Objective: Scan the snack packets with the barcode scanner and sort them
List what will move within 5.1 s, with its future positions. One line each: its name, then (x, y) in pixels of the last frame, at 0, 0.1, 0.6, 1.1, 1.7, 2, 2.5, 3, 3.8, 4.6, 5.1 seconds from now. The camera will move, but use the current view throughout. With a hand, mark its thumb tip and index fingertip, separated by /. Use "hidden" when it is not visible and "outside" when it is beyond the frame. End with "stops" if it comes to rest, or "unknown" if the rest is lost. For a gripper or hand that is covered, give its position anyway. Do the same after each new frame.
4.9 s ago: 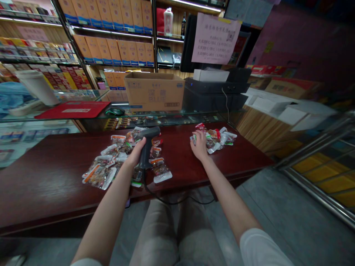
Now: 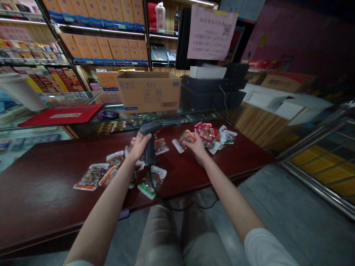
black barcode scanner: (149, 138) (158, 138) (171, 147) (171, 147) (147, 137) (146, 137) (142, 140) (144, 141) (169, 148) (139, 138) (136, 139)
orange-edged clear snack packet: (184, 140) (190, 136) (195, 134) (195, 134) (194, 140) (190, 139) (190, 139) hidden hidden hidden hidden
orange-edged clear snack packet: (160, 146) (160, 146) (160, 146) (160, 146) (160, 146) (160, 146) (159, 147) (186, 130) (193, 136) (189, 144) (191, 141)
left hand: (151, 133)/(153, 136) (159, 134)/(161, 137) (174, 142)/(176, 148) (174, 142)/(177, 148) (146, 129)/(155, 136) (146, 130)/(154, 137) (145, 131)/(151, 139) (147, 132)/(153, 139) (172, 142)/(174, 150) (142, 130)/(144, 139) (140, 131)/(143, 139)
right hand: (183, 142)/(188, 137) (191, 136)/(195, 133) (200, 133)/(201, 129) (200, 133)/(198, 128) (197, 139)/(195, 137) (191, 140)/(191, 138) (166, 143)/(168, 142) (189, 129)/(192, 129) (193, 139)/(196, 133) (192, 142)/(192, 143) (159, 130)/(164, 129)

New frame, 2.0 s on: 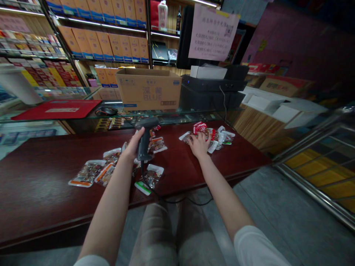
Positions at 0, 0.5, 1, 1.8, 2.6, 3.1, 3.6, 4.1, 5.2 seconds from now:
black barcode scanner: (144, 134) (140, 138) (142, 138) (167, 146) (137, 135) (134, 136) (146, 139) (159, 143) (151, 139)
orange-edged clear snack packet: (158, 145) (157, 144) (185, 128) (192, 135) (188, 143) (190, 140) hidden hidden hidden
red snack packet: (154, 127) (154, 127) (154, 127) (154, 127) (154, 127) (153, 127) (159, 125) (187, 128) (196, 130)
left hand: (144, 127)/(153, 134) (144, 129)/(149, 137) (146, 129)/(152, 137) (171, 141)/(172, 148) (140, 127)/(143, 136) (139, 128)/(141, 136) unknown
right hand: (189, 139)/(189, 137) (164, 141)/(166, 141) (188, 128)/(191, 129) (191, 138)/(194, 133) (190, 141)/(190, 142) (158, 128)/(162, 128) (163, 127)/(166, 126) (193, 128)/(194, 127) (192, 133)/(191, 127)

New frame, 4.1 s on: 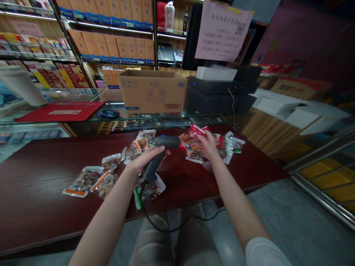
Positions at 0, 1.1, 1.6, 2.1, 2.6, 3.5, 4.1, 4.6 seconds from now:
black barcode scanner: (160, 151) (152, 146) (137, 141) (134, 140) (152, 145) (152, 145) (127, 144) (123, 147)
red snack packet: (191, 136) (202, 137) (202, 137) (202, 137) hidden hidden hidden hidden
green-edged clear snack packet: hidden hidden (147, 140) (149, 138) (189, 136) (193, 142) (188, 144) (188, 144)
left hand: (165, 147)/(168, 153) (157, 139)/(156, 145) (139, 131)/(145, 140) (136, 130)/(142, 140) (157, 137)/(160, 145) (162, 146)/(158, 147) (134, 141)/(132, 145) (129, 143)/(128, 147)
right hand: (198, 135)/(200, 134) (197, 140)/(196, 133) (169, 137)/(168, 134) (153, 136)/(157, 134) (194, 135)/(194, 131) (194, 140)/(197, 132) (157, 135)/(162, 133) (152, 137)/(156, 134)

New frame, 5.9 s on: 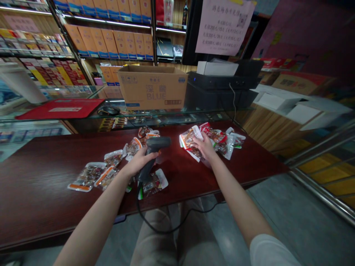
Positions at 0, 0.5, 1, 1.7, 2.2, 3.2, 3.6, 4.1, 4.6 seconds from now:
black barcode scanner: (153, 152) (144, 147) (136, 142) (136, 141) (139, 145) (149, 149) stops
red snack packet: hidden hidden hidden (160, 141) (165, 139) (178, 137) (182, 136) (179, 140) (177, 142)
right hand: (193, 137)/(196, 135) (200, 137)/(202, 133) (193, 138)/(192, 134) (174, 143)/(174, 143) (171, 138)/(176, 138) (183, 130)/(185, 125) (182, 133)/(186, 126) (178, 137)/(180, 130) (177, 139)/(178, 131)

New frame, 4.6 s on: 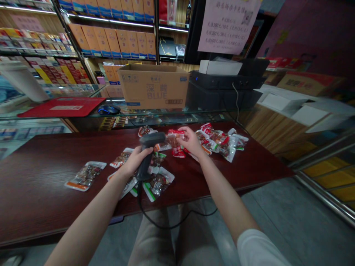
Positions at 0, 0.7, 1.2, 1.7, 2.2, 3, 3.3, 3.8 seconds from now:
black barcode scanner: (148, 149) (141, 145) (137, 144) (133, 143) (146, 148) (147, 149) (134, 144) (131, 144)
red snack packet: (177, 143) (194, 142) (191, 144) (201, 142) hidden hidden hidden hidden
orange-edged clear snack packet: (162, 146) (162, 146) (162, 146) (160, 141) (181, 136) (186, 135) (199, 137) hidden
left hand: (155, 149)/(151, 151) (147, 143)/(145, 147) (141, 141)/(144, 144) (139, 140)/(138, 146) (153, 146)/(152, 149) (153, 147)/(152, 151) (140, 139)/(140, 145) (137, 139)/(139, 144)
right hand: (177, 139)/(178, 131) (193, 135)/(193, 132) (185, 136)/(184, 132) (162, 143)/(166, 137) (180, 141)/(183, 137) (186, 139)/(191, 129) (199, 137)/(205, 129) (179, 137)/(179, 133)

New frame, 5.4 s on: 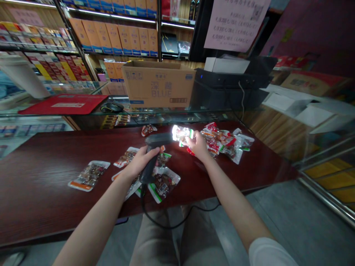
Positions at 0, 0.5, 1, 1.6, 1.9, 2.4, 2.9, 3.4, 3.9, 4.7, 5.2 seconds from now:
black barcode scanner: (154, 151) (150, 148) (135, 143) (123, 140) (120, 142) (131, 144) (136, 146) (153, 150) (158, 151) (139, 146) (128, 149)
green-edged clear snack packet: (183, 134) (189, 133) (196, 139) (198, 136) hidden hidden hidden hidden hidden hidden hidden
small brown snack packet: (148, 130) (148, 130) (148, 130) (148, 130) (148, 130) (178, 131) (186, 131) stops
clear snack packet: hidden hidden hidden (140, 148) (140, 148) (140, 148) (154, 142) (195, 135) (189, 137) (205, 135) (201, 140)
left hand: (162, 148)/(160, 153) (157, 145)/(154, 150) (141, 137)/(143, 142) (128, 135)/(131, 141) (126, 136)/(129, 141) (138, 137)/(138, 143) (143, 140)/(142, 146) (160, 148)/(157, 151) (166, 149)/(162, 153) (147, 140)/(145, 147) (132, 144)/(133, 150)
right hand: (186, 138)/(190, 138) (195, 134)/(198, 132) (195, 138)/(196, 134) (166, 131)/(165, 130) (150, 132)/(157, 131) (171, 130)/(175, 129) (158, 142)/(158, 138) (192, 133)/(194, 130) (190, 131)/(187, 133) (206, 132)/(215, 123) (195, 139)/(194, 134)

